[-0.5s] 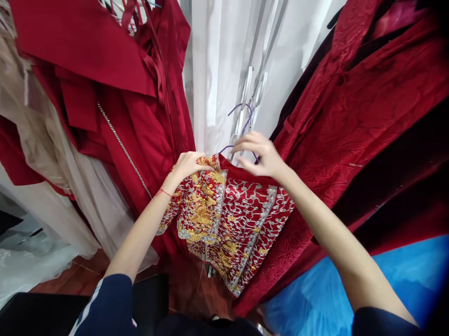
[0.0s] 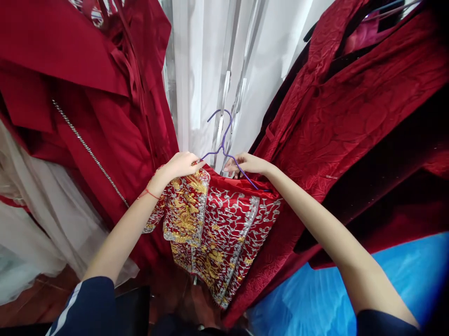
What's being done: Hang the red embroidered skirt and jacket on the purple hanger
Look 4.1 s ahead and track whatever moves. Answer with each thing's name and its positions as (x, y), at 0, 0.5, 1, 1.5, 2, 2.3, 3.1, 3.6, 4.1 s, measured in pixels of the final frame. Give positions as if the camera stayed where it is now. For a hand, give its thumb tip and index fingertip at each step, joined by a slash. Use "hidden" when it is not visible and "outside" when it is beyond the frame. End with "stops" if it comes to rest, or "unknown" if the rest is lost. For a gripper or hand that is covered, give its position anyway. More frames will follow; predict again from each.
red embroidered jacket: (187, 203) (184, 200) (178, 200) (177, 205) (180, 200) (181, 202) (182, 193) (186, 185) (187, 184)
red embroidered skirt: (226, 238) (221, 228) (213, 231) (212, 234) (216, 234) (216, 235) (215, 234) (217, 236) (211, 237)
left hand: (207, 163)/(195, 170) (200, 158)/(195, 164) (198, 156)/(189, 159) (201, 159)/(192, 163) (202, 158)/(193, 157) (200, 159)/(193, 158) (240, 167)/(237, 167) (248, 169)/(238, 165) (244, 170)/(237, 162)
right hand: (224, 173)/(225, 172) (229, 171)/(227, 174) (226, 163)/(232, 159) (246, 166)/(244, 168) (247, 168)/(259, 149) (260, 169)/(266, 168) (278, 187)/(282, 193) (300, 190)/(298, 187) (290, 218)/(290, 213)

